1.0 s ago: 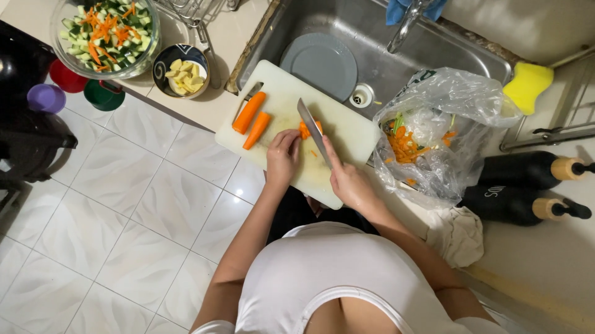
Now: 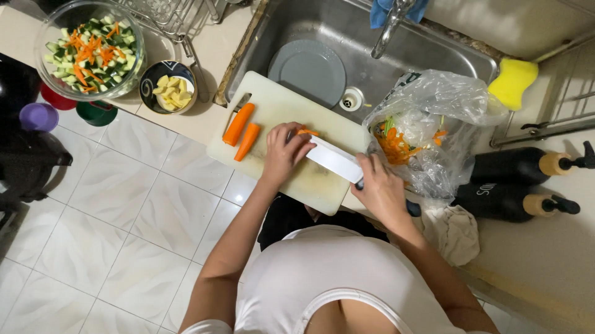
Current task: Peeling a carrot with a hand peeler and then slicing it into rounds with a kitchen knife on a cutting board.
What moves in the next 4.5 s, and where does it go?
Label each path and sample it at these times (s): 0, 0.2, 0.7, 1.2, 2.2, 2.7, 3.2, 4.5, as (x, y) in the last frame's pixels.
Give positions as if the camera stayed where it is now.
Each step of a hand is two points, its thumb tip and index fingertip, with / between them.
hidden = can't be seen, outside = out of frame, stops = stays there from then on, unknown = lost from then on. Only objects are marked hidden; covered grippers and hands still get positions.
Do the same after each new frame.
kitchen knife with dark handle: (353, 173) (364, 177) (360, 171) (331, 180) (183, 92) (295, 120) (325, 143) (343, 161)
bunch of cut carrot strips: (306, 134) (305, 129) (313, 137) (306, 140) (59, 15) (93, 43) (102, 45) (91, 52)
left hand: (314, 146)/(308, 138) (306, 137)/(299, 134) (323, 160)/(320, 135) (324, 145)/(308, 127) (87, 2)/(81, 8) (104, 61)/(102, 52) (98, 45)/(108, 35) (277, 162)/(288, 155)
right hand: (356, 183)/(360, 159) (375, 199)/(380, 176) (367, 188)/(369, 179) (340, 190)/(337, 174) (185, 95)/(176, 79) (303, 127)/(298, 106) (333, 150)/(329, 132) (345, 176)/(348, 154)

